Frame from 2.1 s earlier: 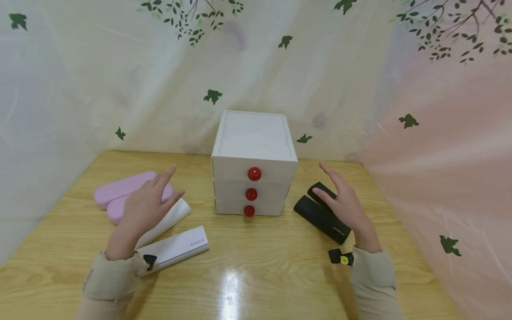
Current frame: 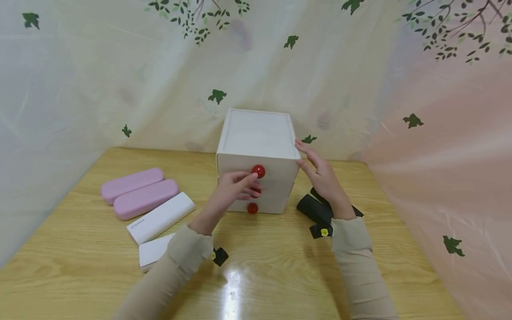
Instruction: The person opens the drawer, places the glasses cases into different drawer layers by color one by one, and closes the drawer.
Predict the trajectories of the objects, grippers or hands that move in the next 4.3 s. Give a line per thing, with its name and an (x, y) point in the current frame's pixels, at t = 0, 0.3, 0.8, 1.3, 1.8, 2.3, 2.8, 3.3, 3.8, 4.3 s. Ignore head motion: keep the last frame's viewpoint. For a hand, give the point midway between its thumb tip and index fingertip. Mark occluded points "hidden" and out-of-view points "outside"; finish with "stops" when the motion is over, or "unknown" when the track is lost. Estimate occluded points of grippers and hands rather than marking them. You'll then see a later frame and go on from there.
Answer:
white drawer with red knob: (258, 167) (258, 167) (259, 167) (257, 167) (258, 170) (258, 176) (258, 182) (258, 189) (258, 194) (257, 202)
left hand: (260, 178) (262, 175) (264, 173) (263, 173) (262, 178) (263, 185) (262, 194) (263, 202) (261, 209) (262, 217)

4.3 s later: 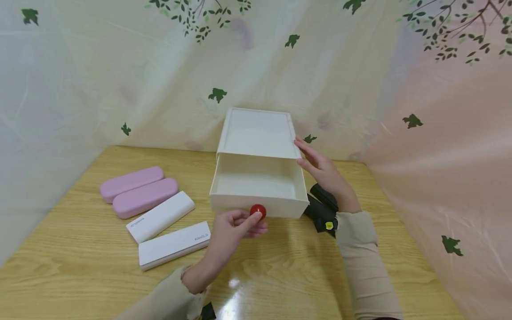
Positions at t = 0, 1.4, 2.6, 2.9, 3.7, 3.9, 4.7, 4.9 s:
white drawer with red knob: (258, 201) (256, 215) (258, 223) stops
left hand: (263, 216) (261, 232) (257, 244) (240, 242) (200, 232) (198, 234) (190, 239) (190, 241)

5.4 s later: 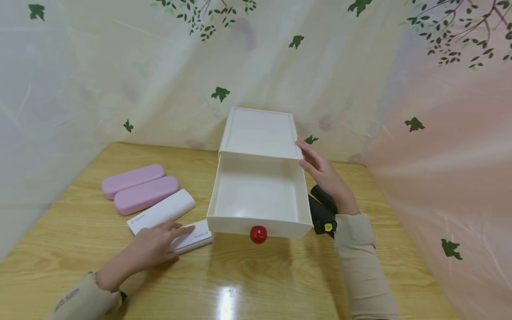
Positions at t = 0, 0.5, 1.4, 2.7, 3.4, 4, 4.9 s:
white glasses case: (178, 242) (176, 239) (165, 182) (248, 171) (261, 171) (266, 186) (266, 182)
left hand: (187, 241) (184, 239) (170, 181) (254, 171) (269, 175) (273, 188) (273, 183)

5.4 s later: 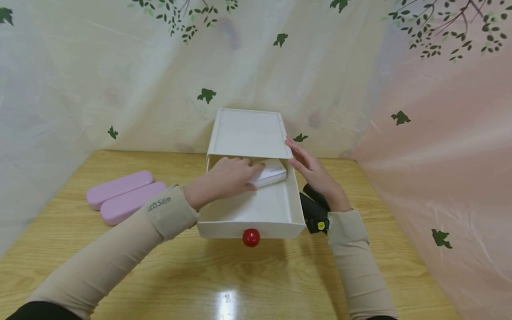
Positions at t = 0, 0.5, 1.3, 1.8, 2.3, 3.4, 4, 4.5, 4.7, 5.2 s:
white glasses case: (151, 224) (151, 224) (151, 224) (151, 224) (151, 224) (151, 224) (152, 226) (153, 225) (155, 219) (157, 200)
left hand: (261, 179) (261, 179) (247, 178) (222, 182) (203, 188) (167, 210) (168, 219) (167, 217) (168, 210) (170, 193)

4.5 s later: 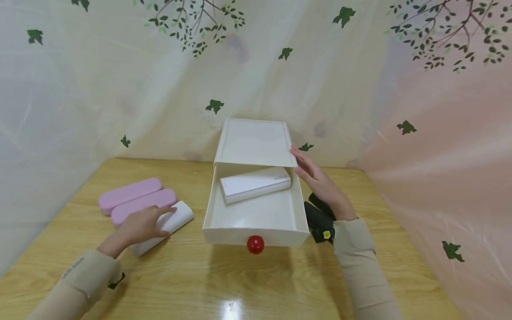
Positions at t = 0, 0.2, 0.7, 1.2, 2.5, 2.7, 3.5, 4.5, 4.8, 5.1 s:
white glasses case: (162, 228) (163, 222) (165, 202) (164, 191) (202, 186) (216, 186) (247, 192) (254, 205) stops
left hand: (175, 222) (176, 216) (178, 198) (179, 190) (219, 190) (231, 191) (262, 196) (267, 209) stops

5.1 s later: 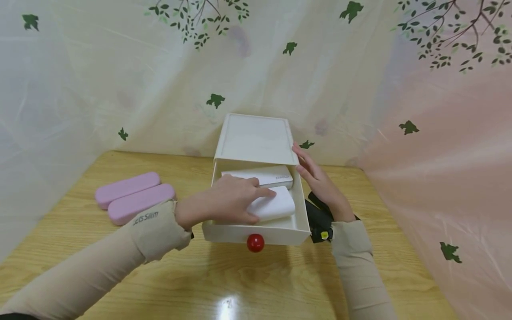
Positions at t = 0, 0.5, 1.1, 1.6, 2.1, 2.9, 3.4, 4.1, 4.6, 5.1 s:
left hand: (267, 208) (266, 203) (267, 205) (267, 205) (266, 199) (263, 203) (261, 207) (259, 223) (256, 237) (252, 249)

